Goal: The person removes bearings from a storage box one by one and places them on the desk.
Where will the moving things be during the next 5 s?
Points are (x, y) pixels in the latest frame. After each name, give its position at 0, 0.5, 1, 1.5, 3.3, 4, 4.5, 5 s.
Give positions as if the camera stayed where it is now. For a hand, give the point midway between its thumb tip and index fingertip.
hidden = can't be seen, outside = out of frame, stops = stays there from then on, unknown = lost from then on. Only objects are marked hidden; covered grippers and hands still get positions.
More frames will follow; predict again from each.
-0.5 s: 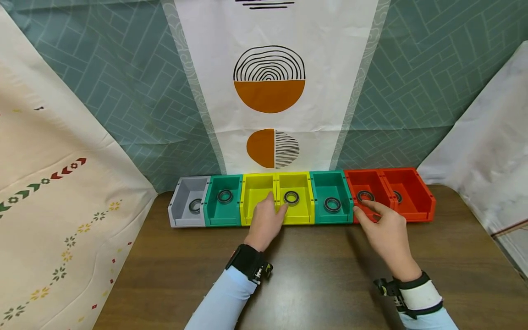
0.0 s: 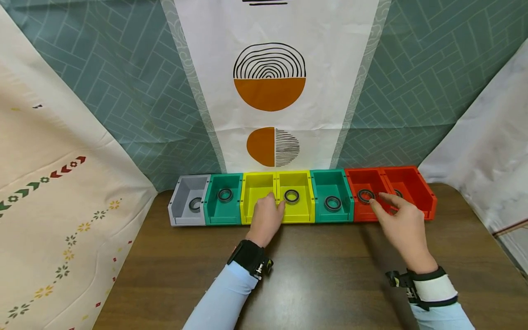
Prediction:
black and silver ring bearing: (397, 195) (397, 195) (397, 195) hidden (400, 196) (412, 188) (401, 191) (395, 199)
right hand: (375, 198) (402, 185) (403, 178) (396, 186) (395, 200) (405, 192) (396, 193) (391, 200)

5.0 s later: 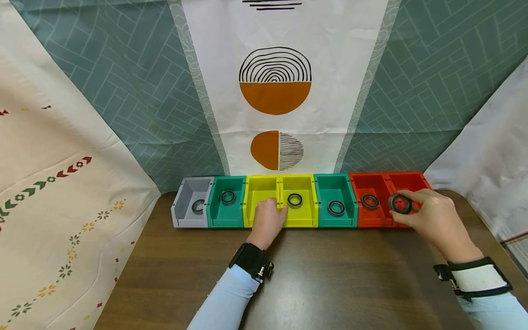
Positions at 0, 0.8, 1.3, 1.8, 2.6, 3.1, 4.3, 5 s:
black and silver ring bearing: (400, 204) (394, 220) (392, 229) (395, 238) stops
right hand: (395, 205) (388, 222) (386, 231) (388, 242) (389, 245) (388, 244) (370, 192) (367, 200)

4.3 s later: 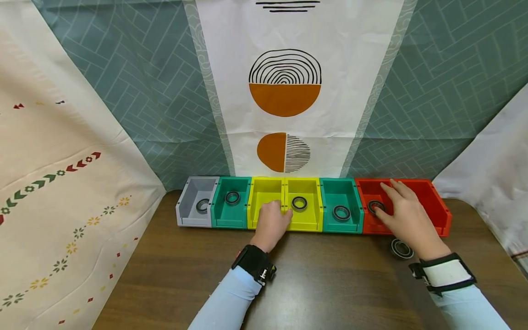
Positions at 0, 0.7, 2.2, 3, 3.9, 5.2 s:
right hand: (377, 197) (374, 206) (366, 209) (368, 216) (372, 210) (373, 205)

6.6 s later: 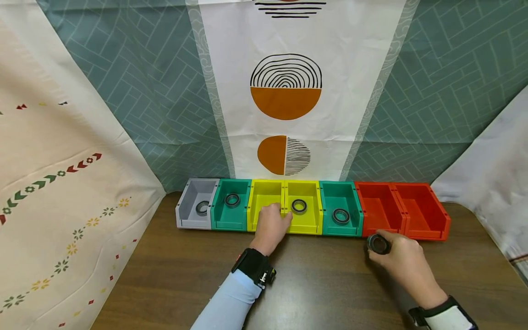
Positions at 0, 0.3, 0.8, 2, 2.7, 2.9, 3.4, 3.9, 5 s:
black and silver ring bearing: (379, 244) (377, 247) (375, 249) (374, 250) stops
right hand: (372, 243) (370, 247) (369, 249) (367, 251) (358, 227) (348, 219) (335, 211) (331, 211) (329, 210)

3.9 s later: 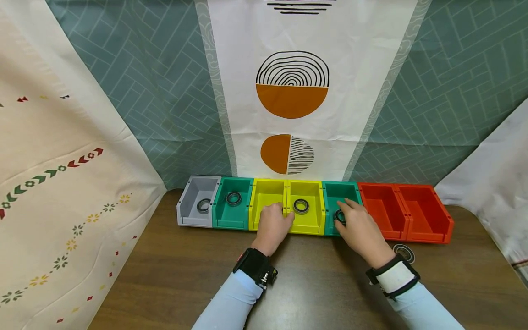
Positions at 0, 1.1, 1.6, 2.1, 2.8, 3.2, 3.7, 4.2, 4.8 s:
black and silver ring bearing: (342, 217) (336, 212) (335, 212) (334, 212) (333, 213) (334, 214) (339, 210) (343, 209) (353, 210)
right hand: (334, 212) (331, 211) (331, 212) (330, 216) (330, 217) (330, 219) (333, 210) (335, 208) (345, 209)

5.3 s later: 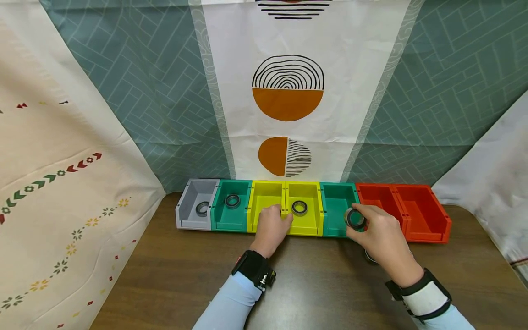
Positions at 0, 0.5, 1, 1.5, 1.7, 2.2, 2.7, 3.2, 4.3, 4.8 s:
black and silver ring bearing: (356, 219) (359, 231) (355, 241) (352, 247) (350, 249) (349, 250) (349, 251) (349, 251) hidden hidden
right hand: (348, 218) (350, 229) (347, 239) (344, 245) (344, 247) (343, 249) (343, 251) (343, 252) (324, 229) (304, 216)

